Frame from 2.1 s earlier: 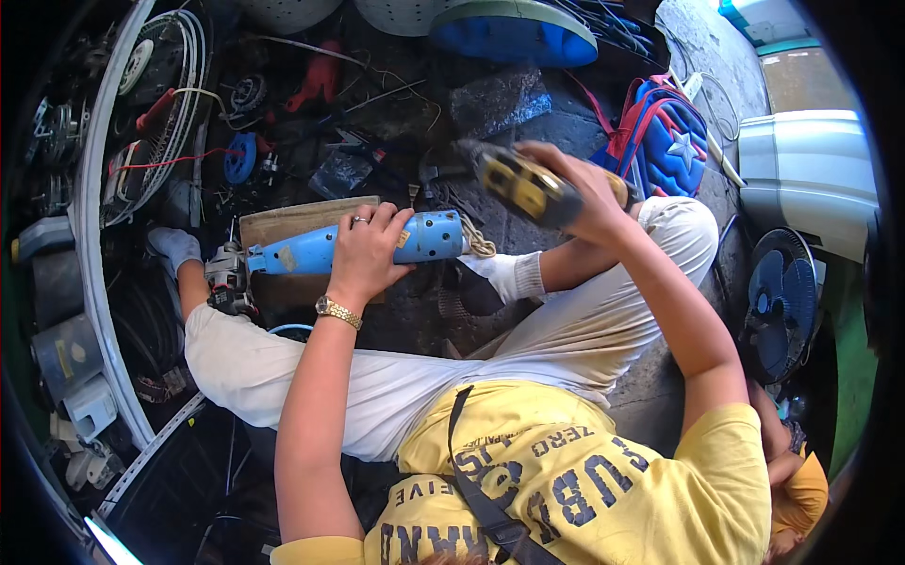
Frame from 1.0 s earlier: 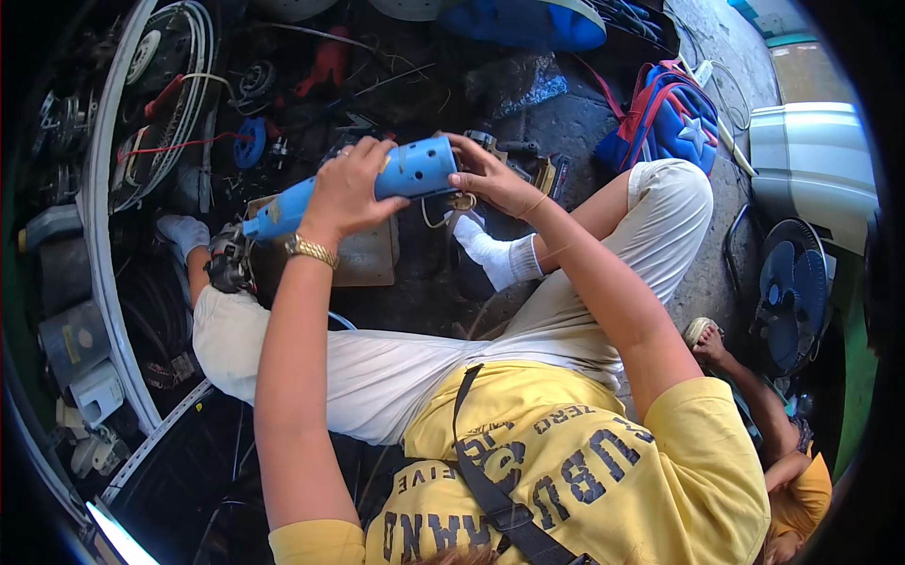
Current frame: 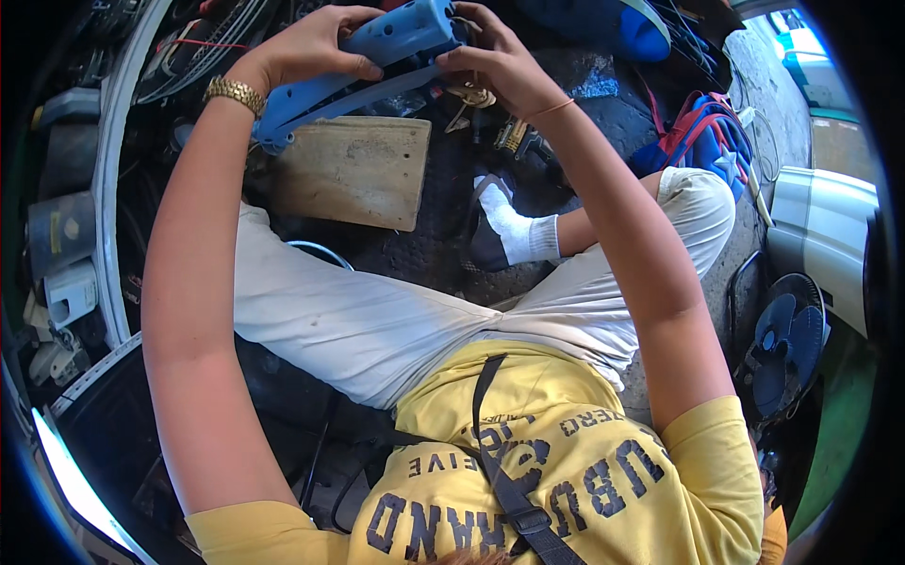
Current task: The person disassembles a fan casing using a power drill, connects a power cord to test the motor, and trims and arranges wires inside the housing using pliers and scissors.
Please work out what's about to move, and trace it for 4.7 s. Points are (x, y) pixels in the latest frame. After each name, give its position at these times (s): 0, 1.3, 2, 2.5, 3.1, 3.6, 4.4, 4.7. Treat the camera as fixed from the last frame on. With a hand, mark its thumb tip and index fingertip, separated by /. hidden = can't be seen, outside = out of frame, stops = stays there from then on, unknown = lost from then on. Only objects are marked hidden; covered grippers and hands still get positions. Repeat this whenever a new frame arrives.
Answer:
blue fan housing with motor: (346, 99) (381, 165) (389, 177) (385, 172) (355, 187) (357, 186) (350, 199) (320, 207)
blue fan housing cover: (375, 45) (398, 159) (406, 173) (403, 167) (383, 172) (384, 188) (362, 206) (333, 208)
knotted beige fan power cord: (470, 96) hidden hidden hidden hidden hidden (463, 252) (471, 258)
left hand: (370, 78)/(390, 19) (339, 173)/(300, 183) (315, 156)/(333, 149) (281, 180)/(301, 143) (268, 134)/(287, 122) (324, 87)/(274, 94) (259, 121)/(287, 101) (218, 133)/(246, 114)
right hand: (437, 61)/(440, 13) (484, 197)/(486, 141) (489, 214)/(490, 157) (502, 208)/(484, 142) (350, 120)/(352, 130) (351, 124)/(331, 145) (395, 131)/(371, 149) (419, 181)/(400, 202)

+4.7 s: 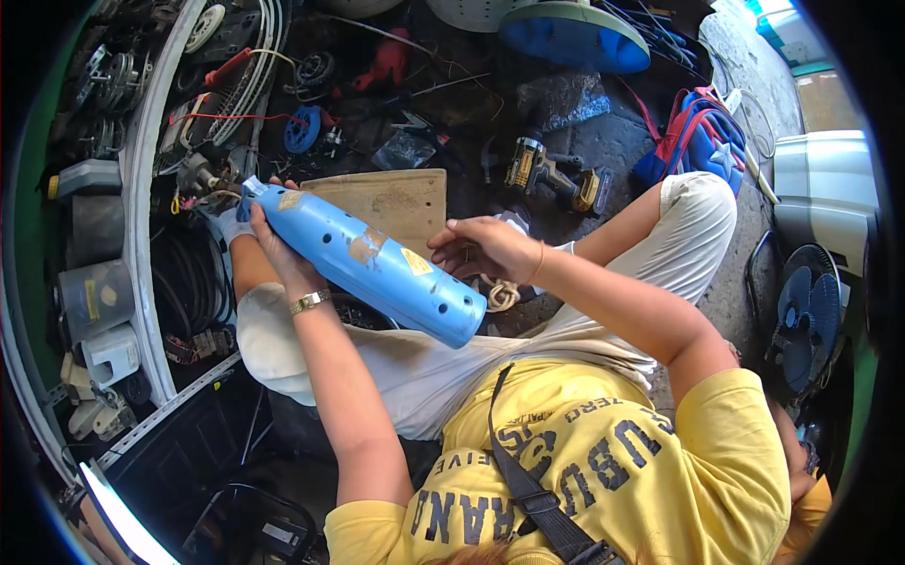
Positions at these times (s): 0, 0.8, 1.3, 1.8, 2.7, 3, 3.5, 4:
yellow and black cordless drill: (554, 175) (554, 175) (554, 175) (554, 175) (559, 140) (542, 147) (502, 165) (446, 179)
blue fan housing with motor: (356, 263) (352, 264) (363, 276) (415, 268) (440, 252) (445, 252) (421, 266) (428, 264)
blue fan housing cover: (369, 263) (363, 271) (375, 282) (425, 275) (456, 254) (465, 261) (430, 272) (437, 270)
knotted beige fan power cord: (501, 294) (464, 313) (496, 314) (506, 307) hidden hidden (479, 301) hidden
left hand: (251, 203)/(274, 182) (275, 196)/(291, 172) (281, 234)/(298, 202) (346, 207)/(365, 193) (393, 202)/(387, 199) (427, 199)/(382, 200) (395, 227)/(374, 214) (401, 224)/(378, 220)
right hand: (445, 230)/(429, 251) (481, 254)/(486, 255) (477, 251)/(484, 251) (474, 208)/(476, 199) (553, 156)/(553, 114) (528, 162)/(529, 137) (492, 190)/(484, 167) (452, 209)/(437, 173)

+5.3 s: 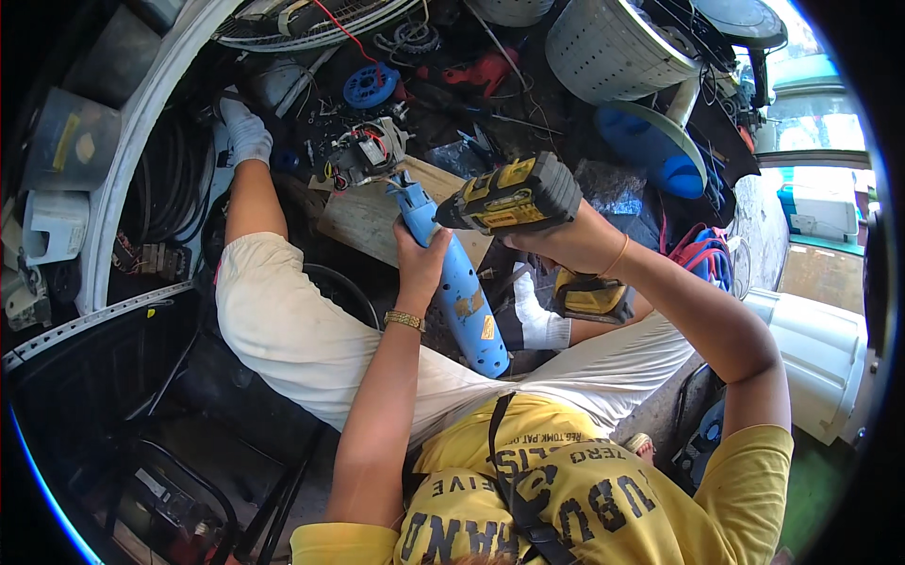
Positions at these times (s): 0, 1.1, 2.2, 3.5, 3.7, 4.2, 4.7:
yellow and black cordless drill: (530, 212) (583, 252) (585, 264) stops
blue fan housing with motor: (452, 280) (438, 279) (439, 277) (425, 261) (440, 272) stops
blue fan housing cover: (460, 290) (439, 289) (441, 286) (604, 235) stops
left hand: (448, 230)/(413, 211) (424, 222)/(414, 224) (421, 227)/(418, 214) (381, 210)/(400, 203) (399, 202)/(418, 197) (385, 206)/(409, 200) (388, 205)/(409, 198)
right hand: (510, 244)/(502, 209) (573, 254)/(569, 211) (486, 229)/(493, 215) (487, 435)/(500, 436) outside outside outside

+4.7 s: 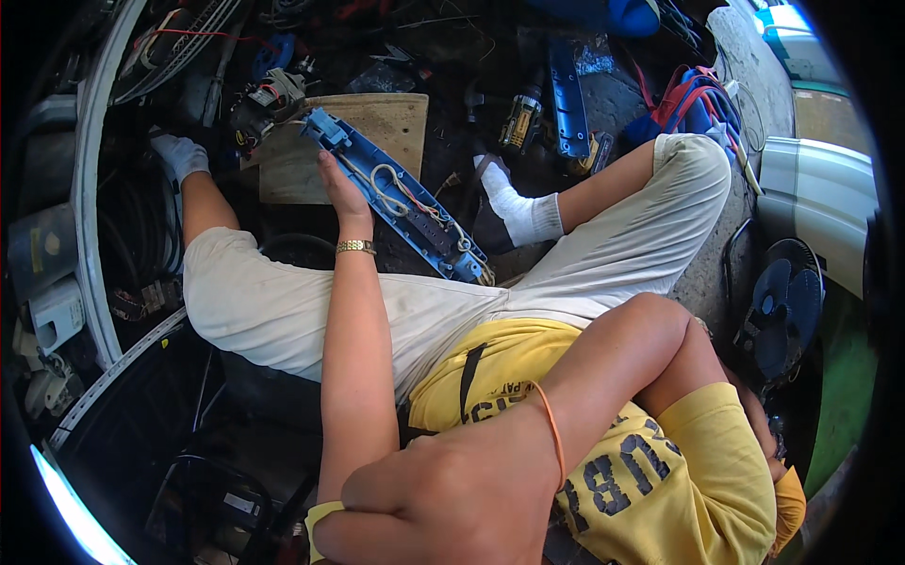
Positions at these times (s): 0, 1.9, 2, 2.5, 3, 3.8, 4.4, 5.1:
blue fan housing cover: (568, 99) (568, 99) (568, 99) (568, 99) (568, 99) (578, 85) (532, 60) (559, 49)
right hand: outside (424, 203)/(421, 196) (426, 203)/(425, 196) (424, 201)/(426, 192) (591, 86)/(615, 89) (584, 91)/(565, 76) (574, 82)/(537, 82) (482, 147)/(482, 141)

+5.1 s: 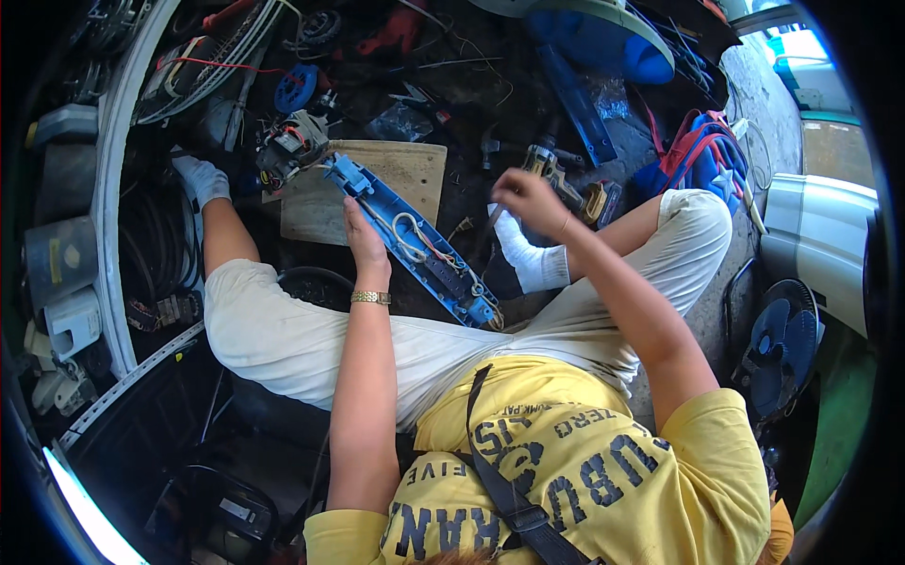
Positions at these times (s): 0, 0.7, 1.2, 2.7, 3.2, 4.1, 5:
blue fan housing with motor: (412, 242) (396, 220) (395, 218) (389, 227) (385, 226) (386, 224) (372, 200)
left hand: (344, 196)/(361, 187) (328, 170)/(342, 163) (328, 173)/(338, 168) (408, 216)/(347, 203) (403, 232)/(346, 211) (413, 233)/(353, 215) (430, 264)/(422, 223)
right hand: (499, 195)/(499, 189) (433, 243)/(436, 217) (430, 229)/(431, 215) (457, 262)/(452, 247) (456, 266)/(447, 241) (450, 241)/(452, 230) (440, 256)/(438, 215)

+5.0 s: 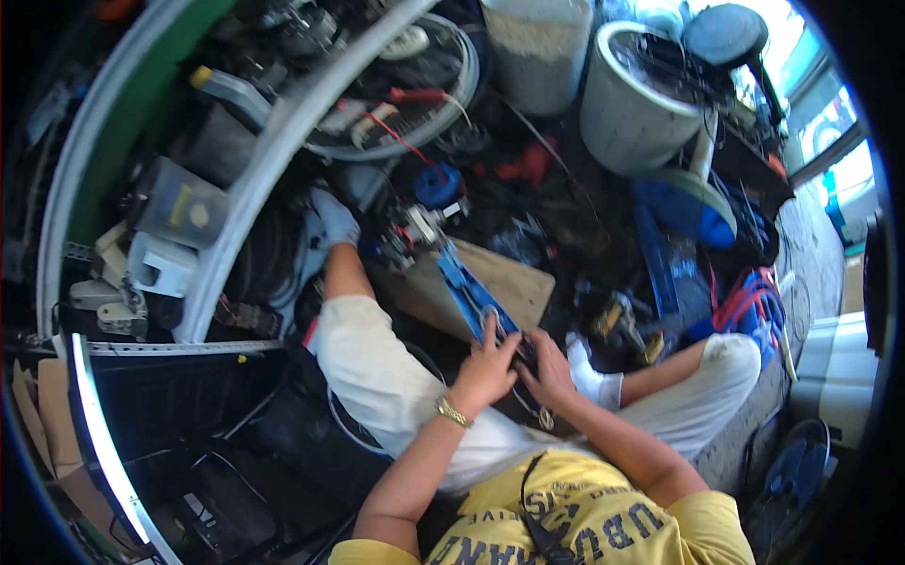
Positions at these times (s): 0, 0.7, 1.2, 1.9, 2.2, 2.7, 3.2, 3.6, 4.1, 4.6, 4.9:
blue fan housing with motor: (478, 304) (482, 301) (497, 330) (498, 327) (494, 333) stops
white power cord with plug: (534, 134) (534, 134) (534, 134) (595, 73) (560, 138) (575, 108) (552, 159) (605, 133) (536, 150) (555, 146) (567, 147)
dark power socket: hidden hidden hidden hidden hidden hidden hidden (469, 96) (483, 92) (469, 98) (487, 106)
left hand: (512, 370)/(517, 335) (507, 368)/(503, 337) (485, 333)/(478, 306) (479, 295)/(471, 283) (454, 294)/(447, 282) (478, 255)/(476, 238) (504, 115)/(510, 95) (479, 120)/(479, 98) (496, 98)/(465, 84) (485, 103)/(443, 101) (499, 118)/(474, 101)
right hand: (522, 366)/(531, 331) (527, 332)/(534, 304) (492, 56)/(487, 37) (583, 63)/(584, 62) (554, 128)/(551, 129) (580, 97)/(572, 101) (556, 136)/(548, 138) (593, 108)/(587, 115) (554, 128)/(555, 129) (559, 121)/(552, 124) (569, 122)/(564, 123)

